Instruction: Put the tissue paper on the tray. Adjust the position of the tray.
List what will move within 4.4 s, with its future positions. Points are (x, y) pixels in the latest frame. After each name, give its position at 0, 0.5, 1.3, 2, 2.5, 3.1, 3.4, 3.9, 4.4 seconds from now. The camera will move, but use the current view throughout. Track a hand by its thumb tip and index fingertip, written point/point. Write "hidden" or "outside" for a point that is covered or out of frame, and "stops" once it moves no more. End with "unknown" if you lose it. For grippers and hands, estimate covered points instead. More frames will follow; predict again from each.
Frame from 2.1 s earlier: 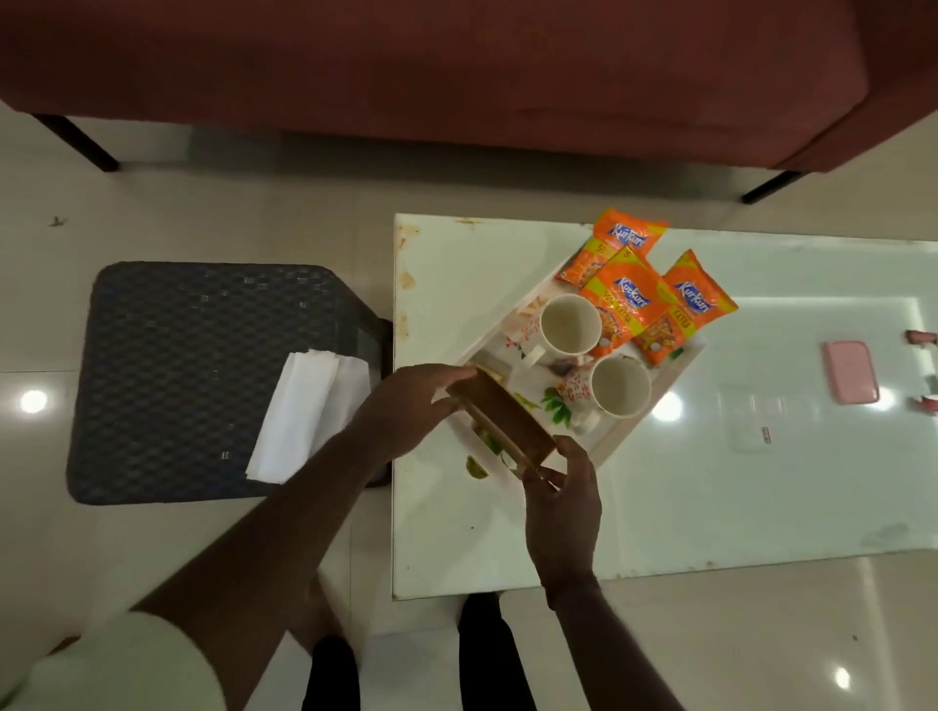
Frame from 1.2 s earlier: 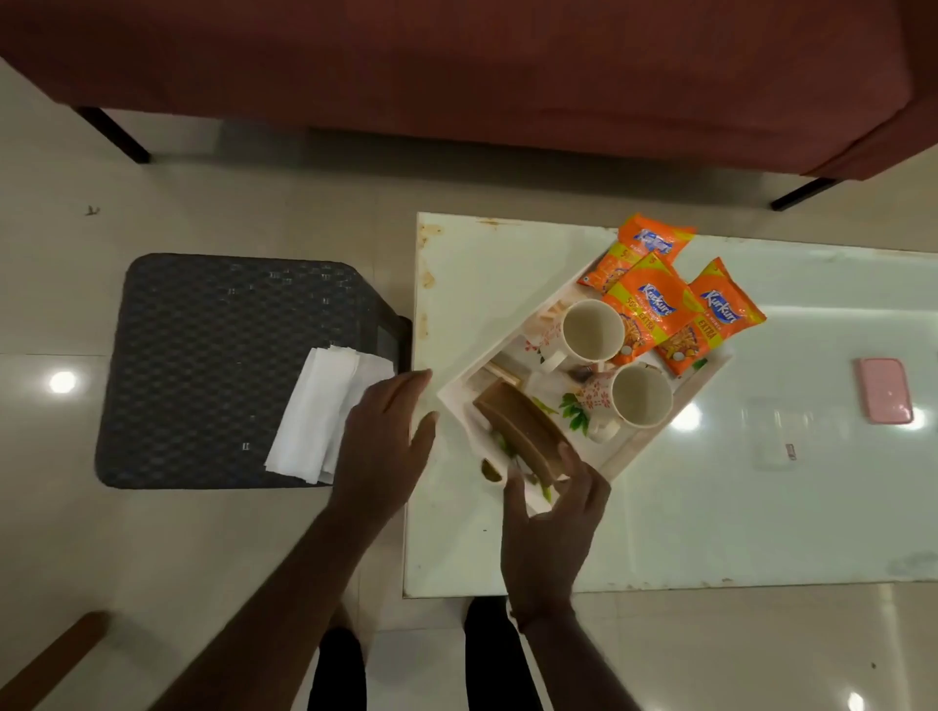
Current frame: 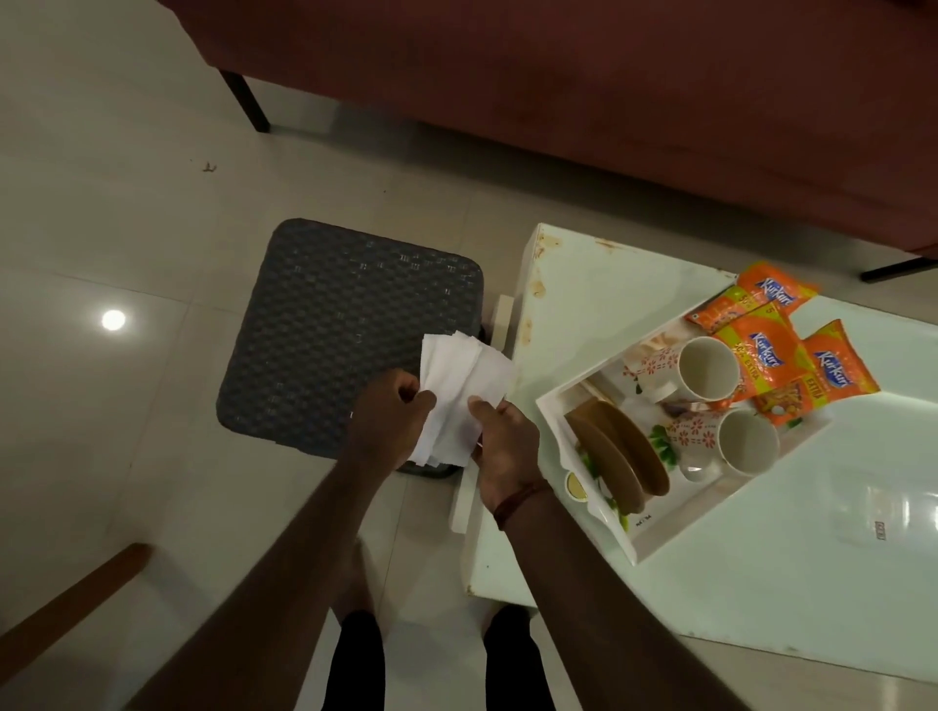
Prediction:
wooden napkin holder: (617, 453) (617, 453) (617, 453) (617, 453) (617, 453) (617, 453) (617, 453) (617, 453) (631, 434)
white tissue paper: (459, 393) (515, 392) (622, 470) (630, 457) (626, 460) (619, 463) (619, 463) (619, 463) (630, 441)
white serving tray: (684, 422) (684, 422) (684, 422) (684, 422) (684, 422) (684, 422) (684, 422) (685, 425) (706, 413)
left hand: (427, 394)/(417, 406) (497, 415)/(514, 414) (642, 473)/(610, 417) (600, 408)/(615, 406) (571, 398)/(595, 381) (555, 483)/(529, 473) (566, 485)/(551, 476) (573, 492)/(563, 477) (573, 459)/(567, 442)
right hand: (468, 397)/(468, 404) (507, 422)/(506, 409) (647, 521)/(659, 521) (659, 510)/(672, 492) (667, 532)/(689, 509) (925, 440)/outside (909, 302)/(895, 303) (808, 337)/(791, 362) (830, 346)/(809, 366)

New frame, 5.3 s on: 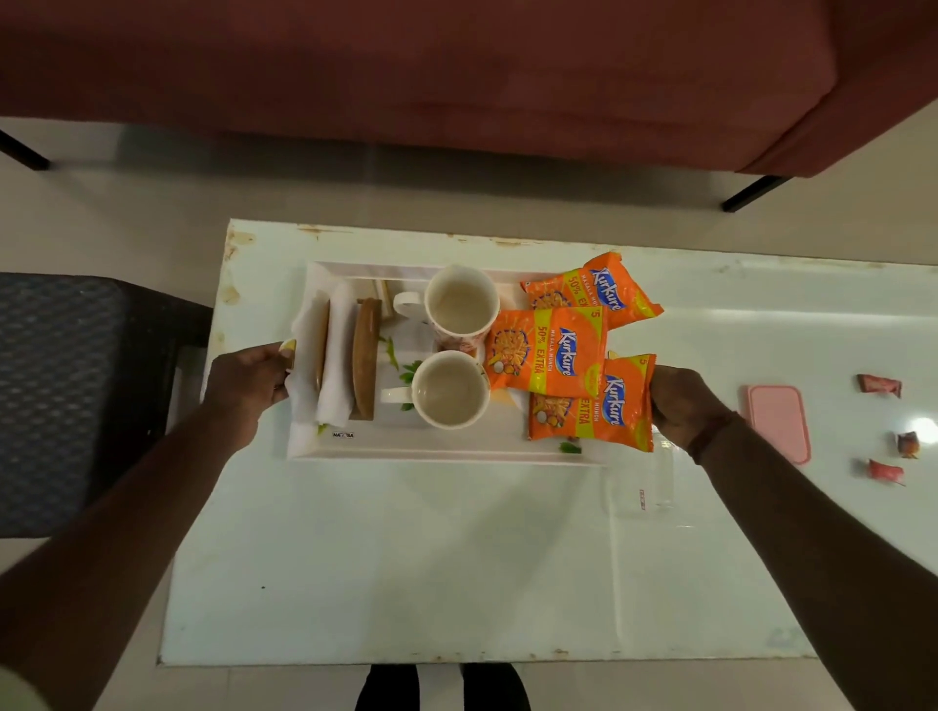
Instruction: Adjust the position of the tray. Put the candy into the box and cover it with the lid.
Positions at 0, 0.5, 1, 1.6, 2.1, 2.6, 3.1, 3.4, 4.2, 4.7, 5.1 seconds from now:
wrapped candies: (891, 434) (891, 434) (891, 434) (891, 434) (891, 434) (891, 434) (891, 434) (867, 399) (812, 483) (744, 493) (723, 497)
clear plastic box: (642, 478) (642, 478) (642, 478) (642, 478) (642, 478) (642, 478) (642, 478) (642, 478) (642, 478) (687, 484) (699, 484)
left hand: (296, 352)/(296, 345) (289, 348)/(293, 351) (299, 441)/(270, 400) (598, 554)/(547, 465) (744, 561)/(691, 471) (694, 542)/(691, 453) (703, 535)/(688, 436) (722, 538)/(710, 430) (741, 542)/(710, 439) (724, 532)/(698, 443) (725, 532)/(701, 445)
right hand: (630, 361)/(609, 376) (629, 367)/(611, 380) (660, 416)/(676, 389) (692, 551)/(749, 474) (847, 553)/(915, 487) (874, 498)/outside (854, 419)/(898, 377) (865, 413)/(863, 391) (816, 448)/(814, 454) (799, 459)/(764, 461) (806, 471)/(762, 465)

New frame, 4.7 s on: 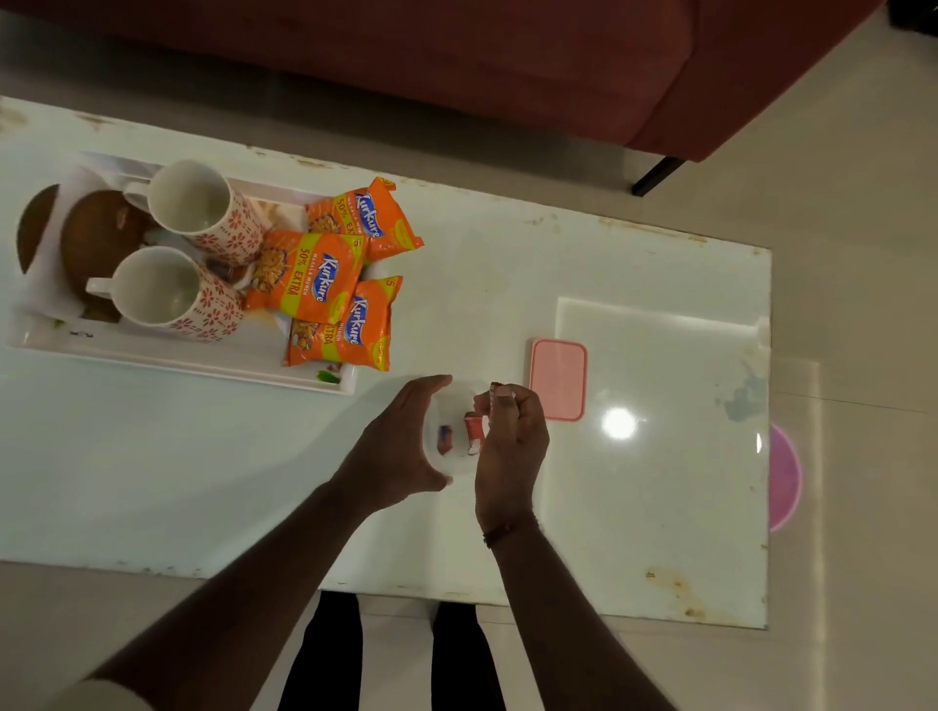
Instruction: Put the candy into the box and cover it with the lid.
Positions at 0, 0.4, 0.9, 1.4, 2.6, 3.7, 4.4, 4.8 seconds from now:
clear plastic box: (457, 430) (461, 429) (462, 428) (463, 427) (465, 434) (460, 432) (462, 432) (450, 365)
pink lid: (558, 380) (558, 380) (555, 369) (548, 387) (467, 426) (460, 426) (462, 428) (451, 360)
left hand: (460, 473)/(449, 382) (461, 474)/(451, 384) (460, 477)/(450, 375) (474, 488)/(436, 374) (432, 436)/(426, 423) (432, 383)/(433, 385) (439, 454)/(437, 461) (420, 387)/(415, 385)
right hand: (501, 393)/(485, 399) (515, 409)/(488, 404) (515, 371)/(565, 349) (574, 381)/(559, 379) (499, 415)/(494, 405) (494, 391)/(484, 389) (487, 443)/(486, 445) (470, 383)/(471, 383)

